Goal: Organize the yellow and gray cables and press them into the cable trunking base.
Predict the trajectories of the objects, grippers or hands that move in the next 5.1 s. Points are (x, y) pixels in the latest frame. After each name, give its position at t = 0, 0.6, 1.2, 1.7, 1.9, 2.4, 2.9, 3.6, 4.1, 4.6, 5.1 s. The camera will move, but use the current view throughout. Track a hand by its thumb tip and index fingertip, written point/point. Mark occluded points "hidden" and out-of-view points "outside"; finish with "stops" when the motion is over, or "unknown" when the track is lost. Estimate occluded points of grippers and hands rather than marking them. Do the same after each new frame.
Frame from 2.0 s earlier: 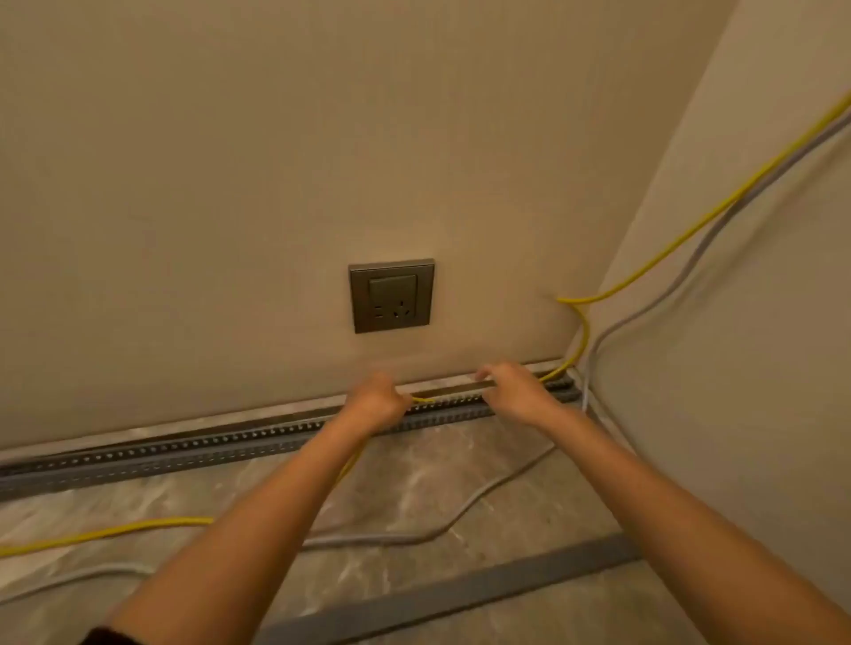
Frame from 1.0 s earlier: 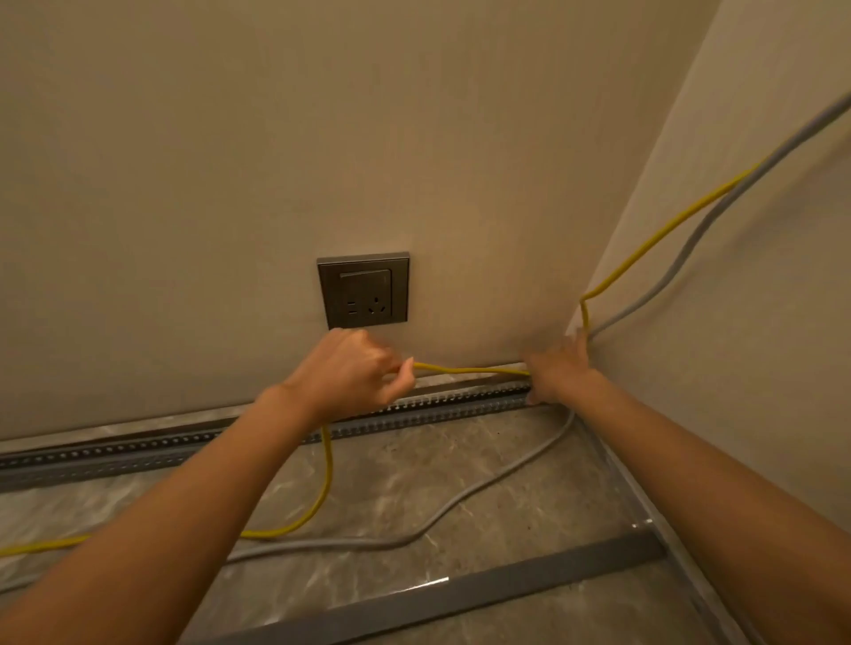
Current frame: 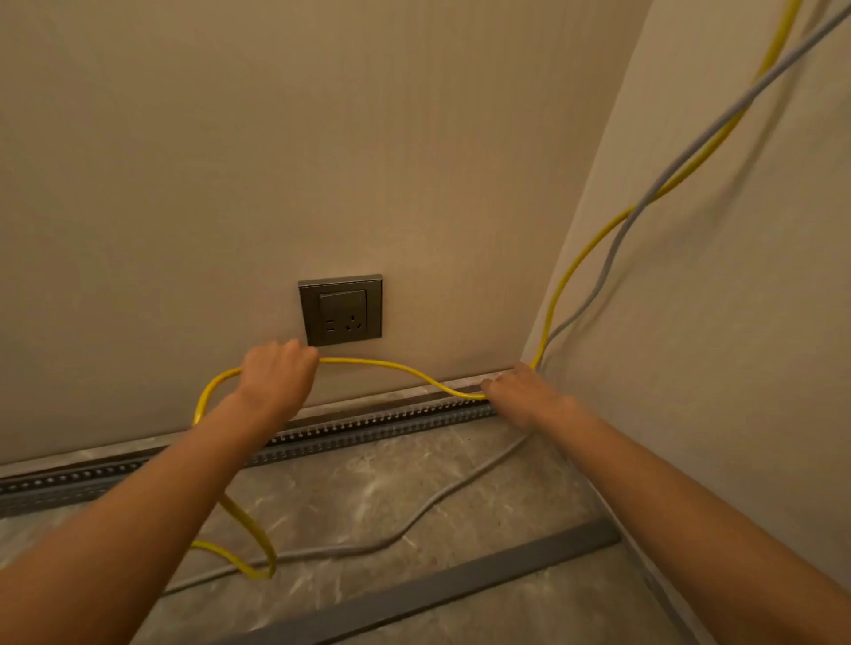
yellow cable: (392, 366) (458, 409) (481, 402) (474, 405) (484, 401) (455, 410) (481, 403) (360, 426) (358, 428) (362, 429) (456, 412)
gray cable: (445, 493) (445, 493) (445, 493) (445, 493) (445, 493) (541, 467) (502, 426) (481, 392) (480, 396) (469, 400) (379, 427)
left hand: (298, 358)/(301, 356) (431, 404)/(424, 398) (455, 403)/(445, 411) (426, 443)/(426, 434) (487, 438)/(469, 419) (505, 473)/(512, 472) (460, 430)/(479, 420) (427, 406)/(432, 406) (428, 411)/(432, 407) (434, 411)/(448, 395) (432, 416)/(437, 407)
right hand: (495, 388)/(489, 383) (519, 409)/(503, 402) (549, 429)/(545, 410) (533, 389)/(525, 386) (544, 399)/(536, 400) (559, 405)/(560, 391) (510, 408)/(528, 421) (542, 398)/(541, 404) (552, 419)/(546, 413) (537, 416)/(536, 407) (528, 409)/(529, 384)

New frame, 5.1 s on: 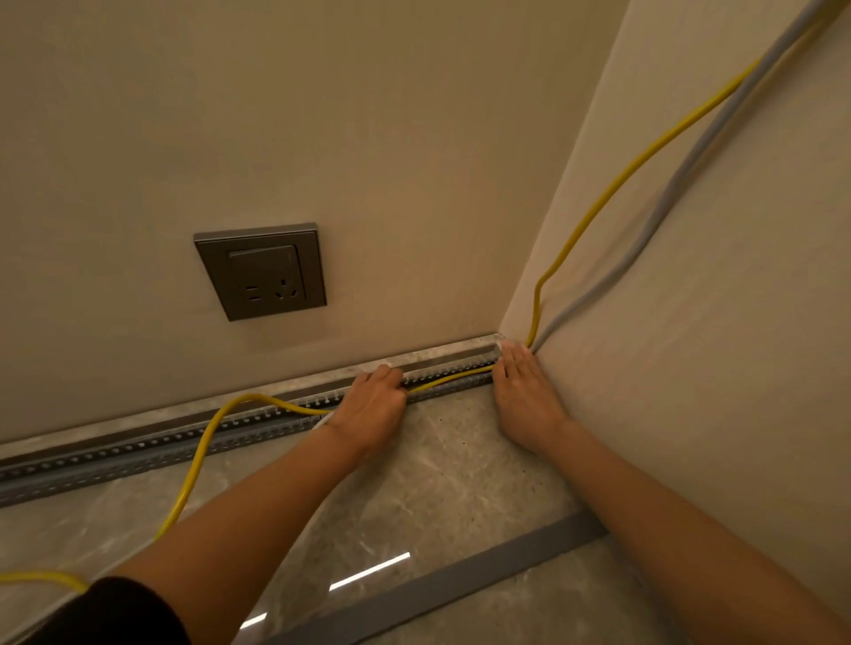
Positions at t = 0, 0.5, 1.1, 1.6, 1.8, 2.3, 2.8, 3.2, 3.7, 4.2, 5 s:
yellow cable: (425, 387) (248, 399) (313, 378) (309, 396) (323, 399) (270, 403) (268, 408) (258, 387) (306, 412) (313, 386) (320, 383)
gray cable: (323, 420) (372, 401) (316, 432) (317, 428) (310, 426) (302, 406) (307, 415) (321, 409) (318, 410) (313, 417) (313, 416)
left hand: (397, 395)/(404, 382) (343, 384)/(326, 377) (248, 356)/(243, 359) (239, 396)/(246, 379) (293, 407)/(285, 397) (228, 419)/(235, 410) (240, 421)/(262, 408) (281, 405)/(296, 393) (292, 408)/(273, 391) (267, 389)/(273, 380) (279, 370)/(266, 380)
right hand: (509, 383)/(511, 352) (420, 399)/(398, 363) (365, 405)/(369, 390) (355, 398)/(359, 386) (354, 394)/(359, 380) (357, 390)/(364, 381) (357, 404)/(348, 380) (369, 404)/(350, 376) (372, 408)/(352, 374) (371, 411)/(346, 375) (359, 385)/(383, 375)

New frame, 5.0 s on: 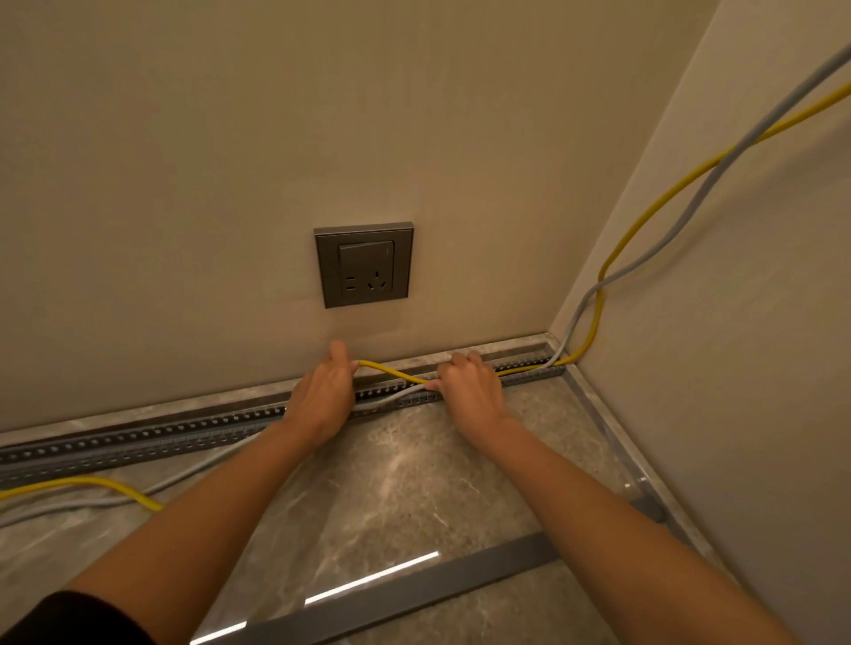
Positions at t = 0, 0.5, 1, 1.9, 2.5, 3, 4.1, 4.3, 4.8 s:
yellow cable: (392, 371) (405, 385) (379, 393) (320, 399) (291, 404) (292, 396) (273, 416) (257, 418) (226, 420)
gray cable: (392, 398) (405, 393) (379, 399) (323, 406) (297, 412) (293, 407) (273, 422) (249, 424) (218, 428)
left hand: (358, 356)/(347, 365) (380, 386)/(371, 369) (347, 399)/(356, 370) (297, 402)/(286, 380) (250, 422)/(225, 447) (248, 391)/(238, 402) (247, 409)/(213, 380) (213, 413)/(176, 414) (169, 433)/(139, 462)
right hand: (427, 374)/(445, 367) (445, 373)/(449, 374) (408, 394)/(403, 378) (370, 413)/(349, 374) (364, 413)/(355, 373) (348, 420)/(331, 383) (292, 439)/(301, 417) (288, 444)/(303, 418) (280, 448)/(301, 421)

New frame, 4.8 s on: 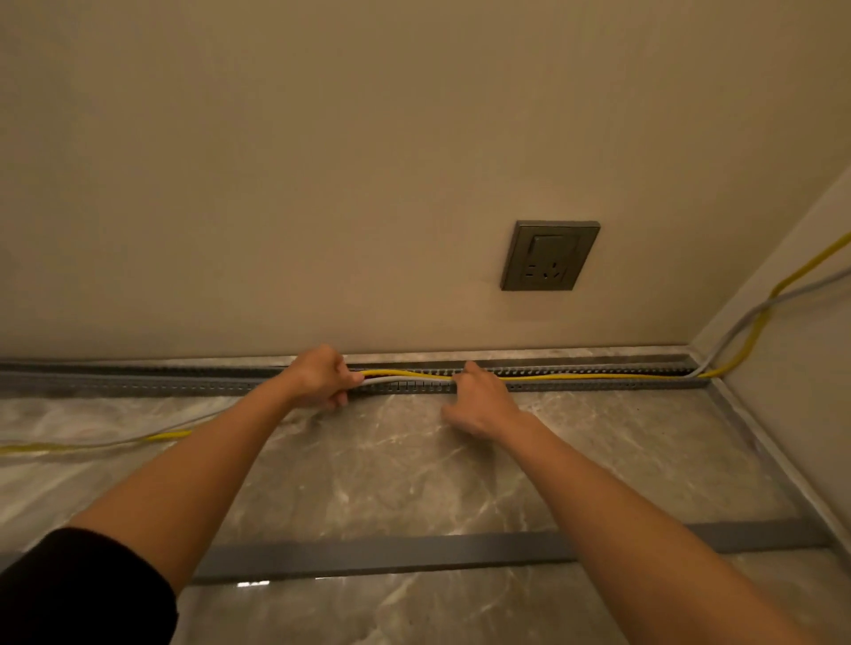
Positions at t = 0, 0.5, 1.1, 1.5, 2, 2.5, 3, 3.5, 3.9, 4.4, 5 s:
yellow cable: (406, 374) (373, 369) (357, 357) (355, 370) (352, 384) (360, 381) (365, 382) (381, 382) (357, 381) (261, 382) (331, 380)
gray cable: (399, 379) (372, 382) (343, 376) (352, 385) (351, 390) (360, 387) (365, 388) (279, 380) (267, 383) (256, 390) (231, 383)
left hand: (363, 377)/(347, 394) (329, 371)/(296, 379) (330, 347)/(310, 347) (328, 364)/(316, 355) (312, 389)/(302, 388) (336, 372)/(328, 372) (332, 384)/(348, 376) (240, 379)/(230, 366) (240, 377)/(214, 379) (242, 370)/(224, 372) (186, 386)/(155, 380)
right hand: (447, 405)/(458, 387) (439, 400)/(455, 389) (370, 389)/(364, 354) (385, 392)/(371, 362) (387, 436)/(377, 411) (388, 437)/(384, 411) (374, 400)/(384, 382) (319, 410)/(315, 381) (288, 400)/(294, 371) (268, 392)/(293, 388) (271, 394)/(281, 382)

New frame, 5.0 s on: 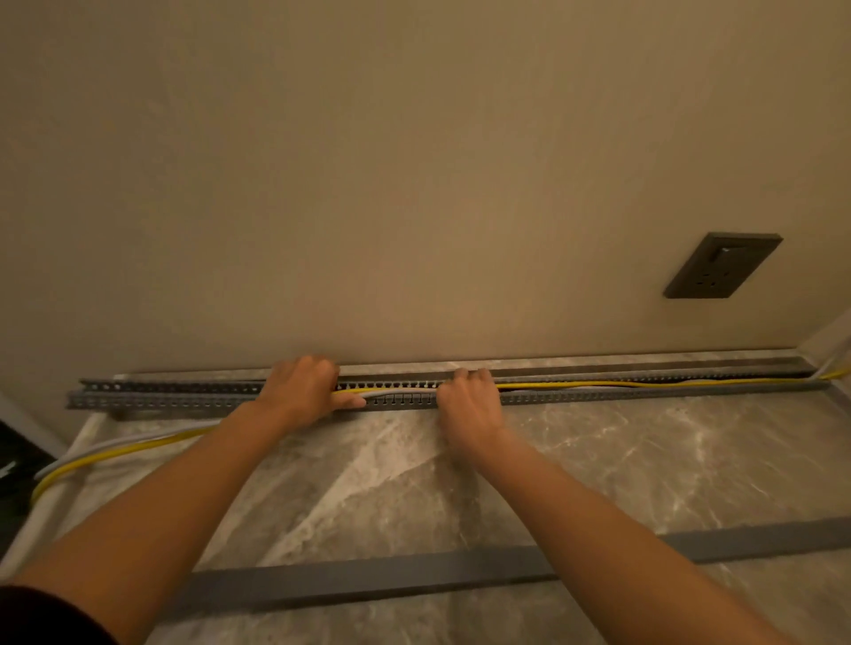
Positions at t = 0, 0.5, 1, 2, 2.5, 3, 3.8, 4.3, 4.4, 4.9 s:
yellow cable: (512, 386) (467, 390) (453, 392) (420, 391) (376, 391) (366, 393) (448, 387) (436, 388) stops
gray cable: (406, 390) (346, 390) (341, 397) (311, 395) (261, 384) (235, 386) (304, 388) (174, 378) stops
left hand: (366, 392)/(326, 387) (320, 400)/(314, 393) (322, 388)/(307, 384) (286, 395)/(283, 389) (231, 384)/(234, 385) (159, 390)/(176, 382) (108, 438)/(135, 398) (102, 389)/(115, 379) (110, 380)/(125, 370) (80, 413)/(101, 383)
right hand: (449, 399)/(447, 387) (389, 398)/(380, 382) (391, 406)/(372, 382) (350, 405)/(337, 394) (301, 407)/(287, 384) (294, 391)/(286, 383) (234, 396)/(214, 362) (237, 388)/(225, 375) (240, 388)/(226, 372) (239, 397)/(220, 369)

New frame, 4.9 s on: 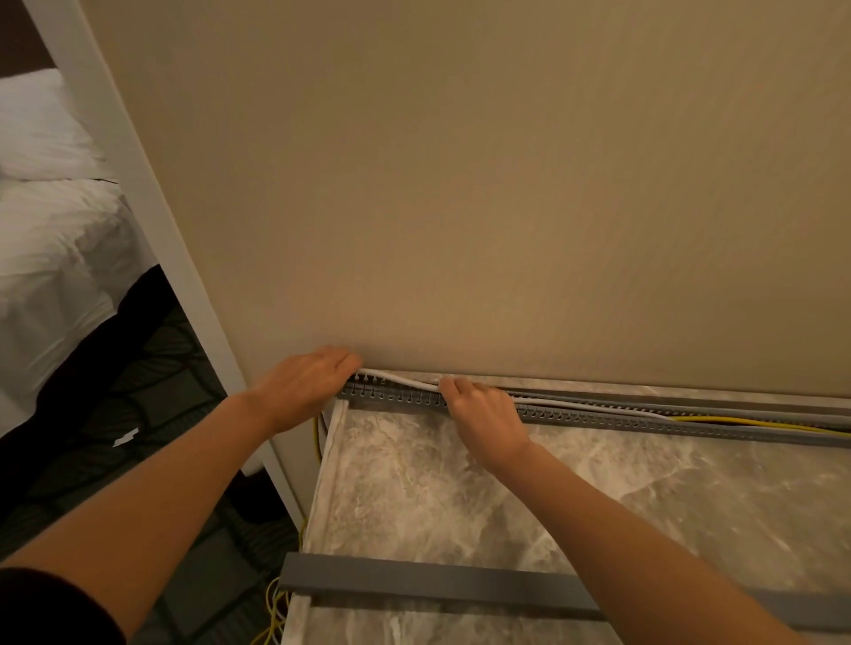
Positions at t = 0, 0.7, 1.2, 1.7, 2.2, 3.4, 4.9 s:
yellow cable: (705, 419) (704, 421) (707, 420) (709, 421) (717, 424) (721, 416) (783, 423)
gray cable: (406, 380) (410, 385) (559, 407) (571, 409) (596, 413) (582, 405) (759, 426)
left hand: (316, 400)/(348, 375) (308, 425)/(331, 408) (368, 435)/(388, 423) (425, 398)/(434, 384) (409, 445)/(436, 416) (557, 399)/(558, 391) (724, 416)/(700, 404)
right hand: (468, 402)/(443, 372) (472, 397)/(446, 372) (497, 468)/(478, 420) (484, 450)/(485, 440) (495, 402)/(491, 398) (621, 451)/(605, 433) outside

